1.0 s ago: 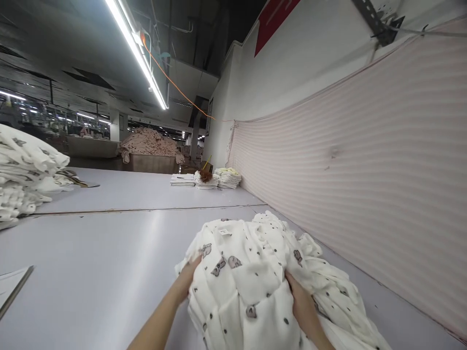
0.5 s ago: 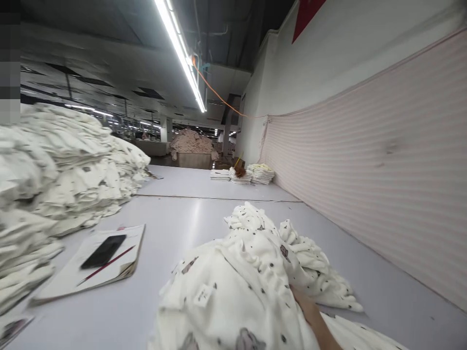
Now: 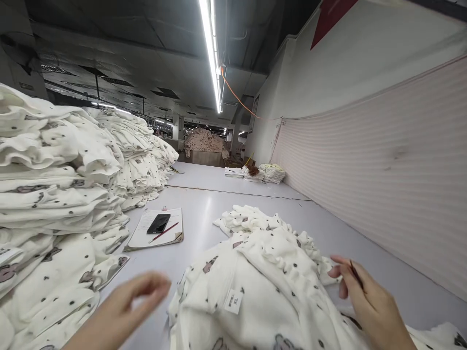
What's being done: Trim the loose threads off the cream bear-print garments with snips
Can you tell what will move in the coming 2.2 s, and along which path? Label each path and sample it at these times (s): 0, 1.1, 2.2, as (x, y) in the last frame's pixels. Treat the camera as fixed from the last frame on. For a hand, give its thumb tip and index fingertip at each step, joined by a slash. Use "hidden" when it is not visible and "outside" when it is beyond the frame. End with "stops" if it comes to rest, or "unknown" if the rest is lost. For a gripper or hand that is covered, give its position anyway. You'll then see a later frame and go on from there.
bundle of cream bear-print garments: (255, 297) (250, 277) (226, 300)
black thread snips: (356, 274) (263, 265) (258, 280)
left hand: (179, 275)/(183, 269) (247, 259)/(248, 263) (178, 325)/(192, 292)
right hand: (336, 264)/(323, 258) (259, 261)/(255, 258) (264, 283)/(258, 278)

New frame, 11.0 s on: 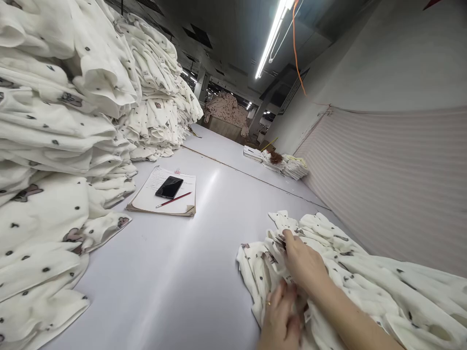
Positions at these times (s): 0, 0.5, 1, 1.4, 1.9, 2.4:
bundle of cream bear-print garments: (310, 284) (314, 299) (338, 296) (349, 307) (353, 319) (354, 307)
black thread snips: (282, 241) (282, 251) (300, 236) (306, 246) (304, 249) (324, 249)
left hand: (292, 321)/(293, 284) (257, 282)/(253, 271) (301, 289)/(307, 272) (320, 300)/(317, 272) (293, 269)/(290, 262) (294, 265)/(295, 268)
right hand: (289, 249)/(282, 242) (285, 256)/(286, 254) (306, 246)/(301, 245) (307, 252)/(308, 251) (307, 255)/(307, 250) (320, 252)/(322, 249)

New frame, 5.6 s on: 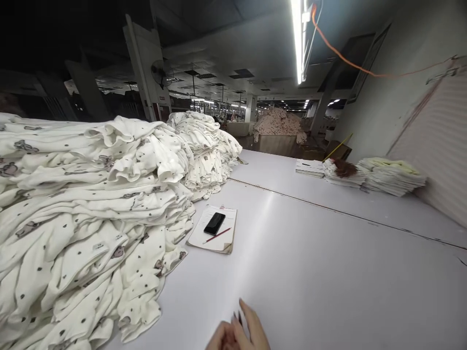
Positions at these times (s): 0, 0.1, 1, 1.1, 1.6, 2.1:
black thread snips: (238, 322) (206, 297) (199, 237) stops
black smartphone: (215, 224) (215, 224) (211, 211) stops
red pencil: (217, 235) (217, 235) (217, 235) (217, 235) (211, 232) (216, 216)
right hand: (238, 314)/(235, 299) (217, 269)/(224, 256) (217, 216)/(215, 205) (223, 219)/(219, 211) (224, 235)/(220, 232) (209, 217)/(210, 220)

